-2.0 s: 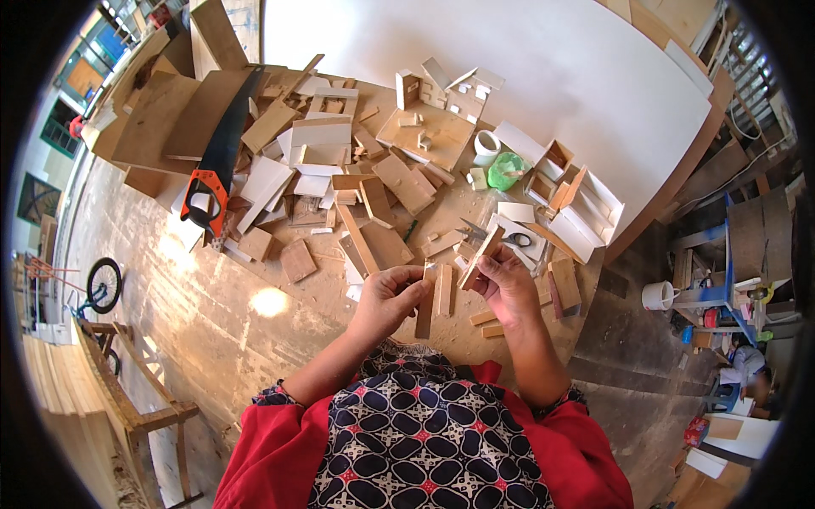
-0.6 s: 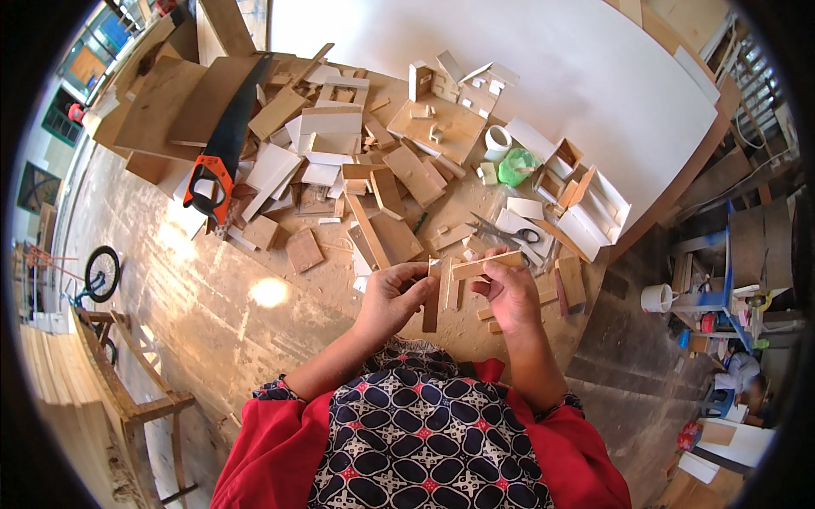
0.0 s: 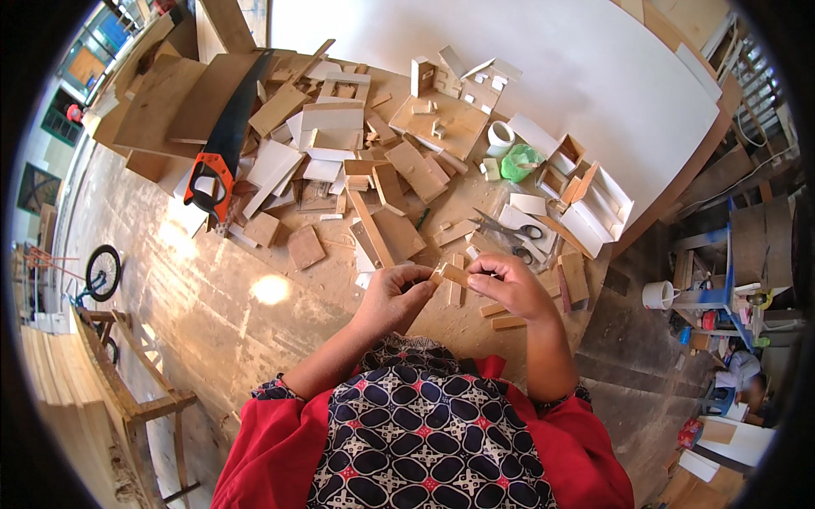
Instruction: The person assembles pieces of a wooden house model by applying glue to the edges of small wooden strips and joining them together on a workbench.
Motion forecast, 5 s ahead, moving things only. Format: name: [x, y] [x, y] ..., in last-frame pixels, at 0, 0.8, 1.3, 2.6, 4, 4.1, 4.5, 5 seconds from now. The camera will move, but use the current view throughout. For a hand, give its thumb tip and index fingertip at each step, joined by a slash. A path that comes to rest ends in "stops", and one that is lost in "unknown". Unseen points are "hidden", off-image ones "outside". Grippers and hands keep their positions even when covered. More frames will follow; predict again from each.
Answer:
wooden strip with glued ends: [433, 280] hidden hidden [419, 263] [430, 259] [430, 259] [424, 260] [448, 283]
light wooden strip: [458, 276] [453, 271] [450, 269] [430, 225] [433, 217] [431, 214] [424, 214] [447, 240]
wooden glue stick: hidden hidden hidden [521, 163] [489, 277] [506, 245] [536, 159] hidden
left hand: [432, 283]/[434, 282] [439, 279]/[440, 278] [438, 265]/[439, 273] [406, 242]/[409, 242] [412, 233]/[413, 238] [411, 232]/[412, 235] [403, 234]/[404, 233] [432, 249]/[431, 247]
right hand: [470, 280]/[466, 282] [465, 276]/[461, 277] [460, 273]/[458, 273] [526, 161]/[528, 158] [508, 277]/[503, 274] [526, 253]/[522, 246] [540, 157]/[543, 146] [468, 247]/[454, 224]

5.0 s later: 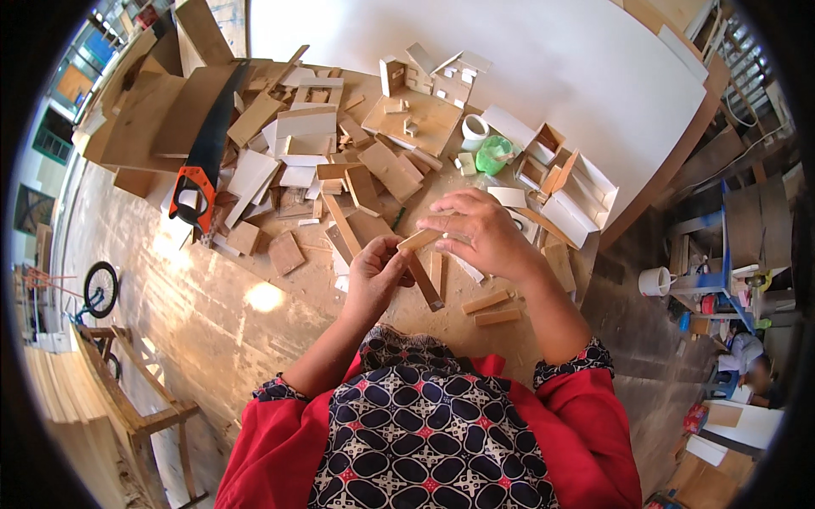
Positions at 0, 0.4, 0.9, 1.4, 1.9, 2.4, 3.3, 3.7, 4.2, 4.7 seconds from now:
wooden strip with glued ends: [424, 281] [426, 281] [427, 277] [414, 279] [396, 279] [376, 272] [379, 270] [381, 271] [391, 274] [420, 282]
light wooden strip: [422, 238] [433, 233] [433, 231] [415, 230] [396, 231] [371, 223] [374, 225] [378, 228] [385, 228] [429, 240]
tan wooden strip: [531, 294] [531, 294] [531, 294] [531, 294] [531, 294] [531, 294] [463, 273] [468, 274] [461, 281] [453, 309]
brown wooden strip: [498, 317] [498, 317] [498, 317] [489, 312] [483, 322] stops
left hand: [405, 248]/[406, 246] [404, 246]/[407, 246] [405, 242]/[406, 243] [384, 242]/[387, 244] [367, 248]/[368, 247] [342, 245]/[345, 241] [348, 246]/[351, 244] [353, 247]/[356, 246] [362, 245]/[365, 245] [402, 251]/[404, 249]
right hand: [442, 244]/[424, 221] [483, 244]/[480, 223] [512, 322]/[512, 304] [507, 320]/[508, 314] [515, 301]/[514, 285] [511, 262]/[512, 251] [478, 283]/[481, 279] [478, 285]/[483, 278] [477, 287]/[477, 276] [470, 296]/[465, 295]

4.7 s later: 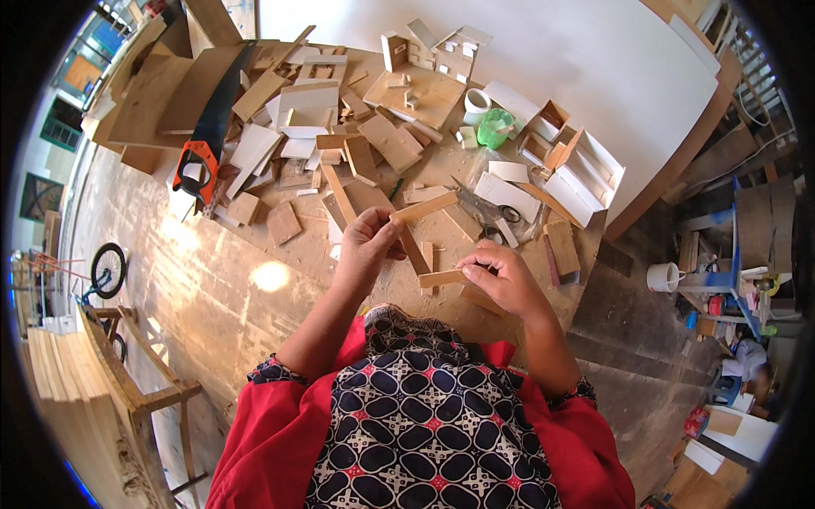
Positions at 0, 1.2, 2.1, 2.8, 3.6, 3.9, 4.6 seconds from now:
wooden strip with glued ends: [414, 252] [412, 260] [407, 273] [423, 278] stops
light wooden strip: [424, 207] [423, 219] [416, 232] [432, 245] stops
tan wooden strip: [444, 277] [447, 274] [443, 286] [451, 292] stops
thin wooden strip: [428, 260] [428, 260] [473, 254] [495, 272] [493, 262] [475, 261] [463, 257]
left hand: [397, 219]/[400, 219] [396, 229]/[399, 232] [390, 243]/[393, 242] [411, 250]/[411, 250] [406, 259]/[399, 248] stops
right hand: [466, 269]/[461, 268] [483, 247]/[480, 235] [472, 286]/[470, 264] [509, 283]/[513, 264] [493, 271]/[505, 267] [474, 270]/[485, 264] [461, 268]/[474, 263]

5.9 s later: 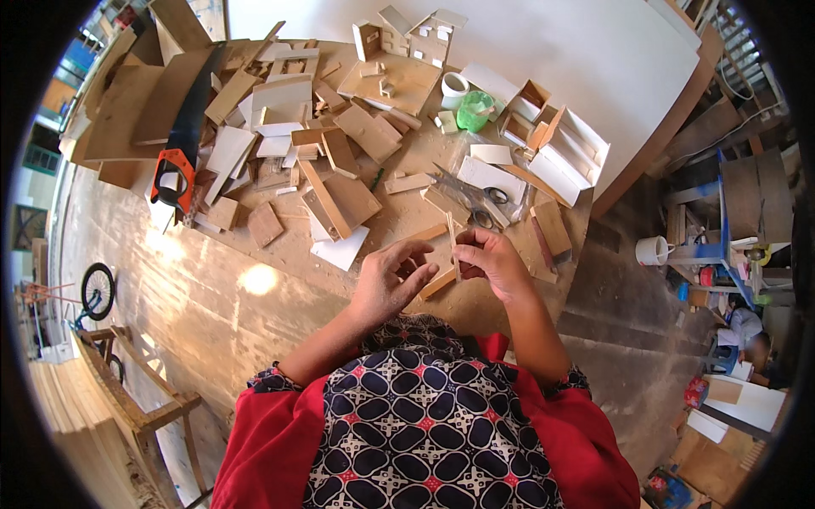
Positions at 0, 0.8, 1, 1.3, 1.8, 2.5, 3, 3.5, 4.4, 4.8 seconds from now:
thin wooden strip: [453, 247] [487, 265] stops
left hand: [430, 263]/[425, 247] [394, 247]/[401, 242] [343, 232]/[348, 223] [342, 227]/[324, 201] [349, 240]/[339, 211] [346, 244]/[337, 218] [320, 241]/[308, 215] [317, 238]/[307, 212] [336, 240]/[334, 212] [346, 252]/[345, 229]
right hand: [457, 247]/[453, 247] [535, 239]/[557, 217] [534, 243]/[556, 217] [486, 227]/[497, 199] [356, 193]/[361, 155] [331, 152]/[334, 134] [357, 145]/[368, 147] [436, 130]/[435, 117] [533, 273]/[543, 257] [516, 280]/[518, 273]

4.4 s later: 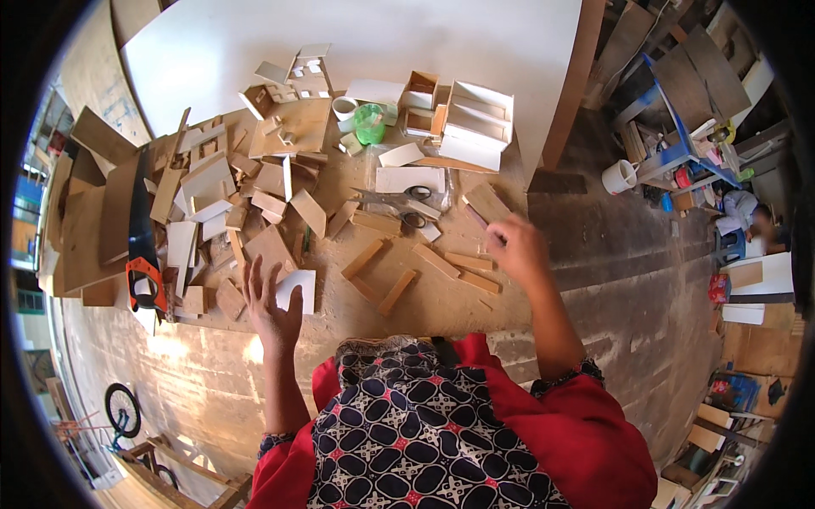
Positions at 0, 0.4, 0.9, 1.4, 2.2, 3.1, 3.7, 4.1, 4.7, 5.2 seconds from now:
thin wooden strip: [436, 261] [436, 261] [436, 261] [426, 261] [395, 280] [352, 274] [329, 269] [353, 273] [363, 294] [362, 299]
wooden strip with white face: [469, 261] [466, 252] [463, 236] [463, 236] [463, 236] [463, 236] [466, 239] [450, 250] [453, 245] [455, 240]
left hand: [292, 290]/[279, 266] [303, 297]/[293, 278] [338, 295]/[329, 277] [365, 299]/[358, 275] [391, 294]/[391, 258] [340, 277]/[352, 270] [324, 267]/[332, 264] [341, 269]/[353, 262] [352, 290]/[366, 291] [352, 295]/[367, 294]
right hand: [488, 250]/[492, 231] [474, 263]/[474, 256] [445, 269]/[454, 255] [439, 268]/[435, 275] [430, 277]/[420, 270] [389, 284]/[382, 274] [463, 255]/[471, 230] [455, 259]/[448, 246] [426, 245]/[416, 228] [399, 194]/[390, 174]

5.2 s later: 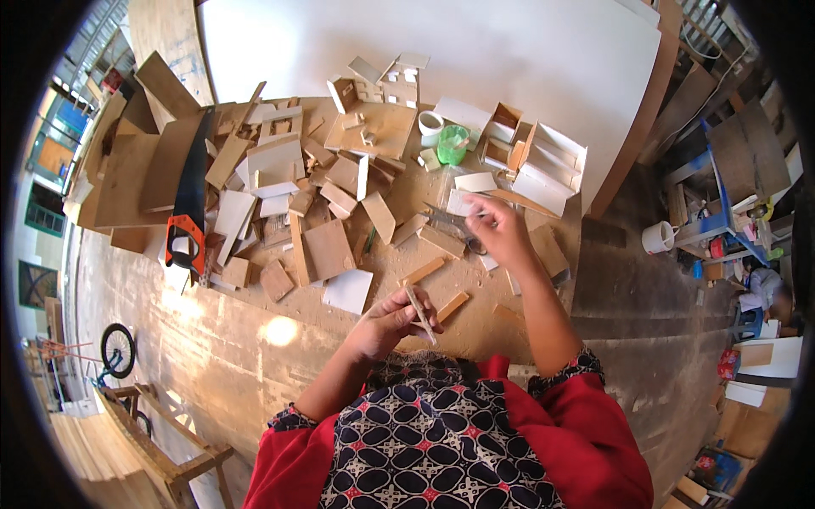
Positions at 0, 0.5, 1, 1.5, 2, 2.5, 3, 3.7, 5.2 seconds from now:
thin wooden strip: [420, 312] [380, 288] [391, 283] [385, 284] [387, 287] [401, 280] [404, 265] [457, 273] [451, 278]
wooden glue stick: hidden [464, 143] [456, 164] [436, 259] [445, 264] [476, 153] hidden hidden hidden
left hand: [412, 306]/[425, 307] [378, 285]/[386, 287] [393, 279]/[400, 282] [413, 292]/[412, 277] [413, 289]/[414, 275] [399, 281]/[402, 284] [401, 264]/[402, 269] [408, 266]/[407, 260] [396, 287]/[398, 275]
right hand: [470, 219]/[466, 198] [462, 145]/[464, 138] [484, 163]/[480, 158] [471, 246]/[464, 240] [482, 256]/[476, 250] [495, 157]/[495, 149] [433, 221]/[437, 218] [464, 275]/[466, 276] [470, 202]/[475, 190]

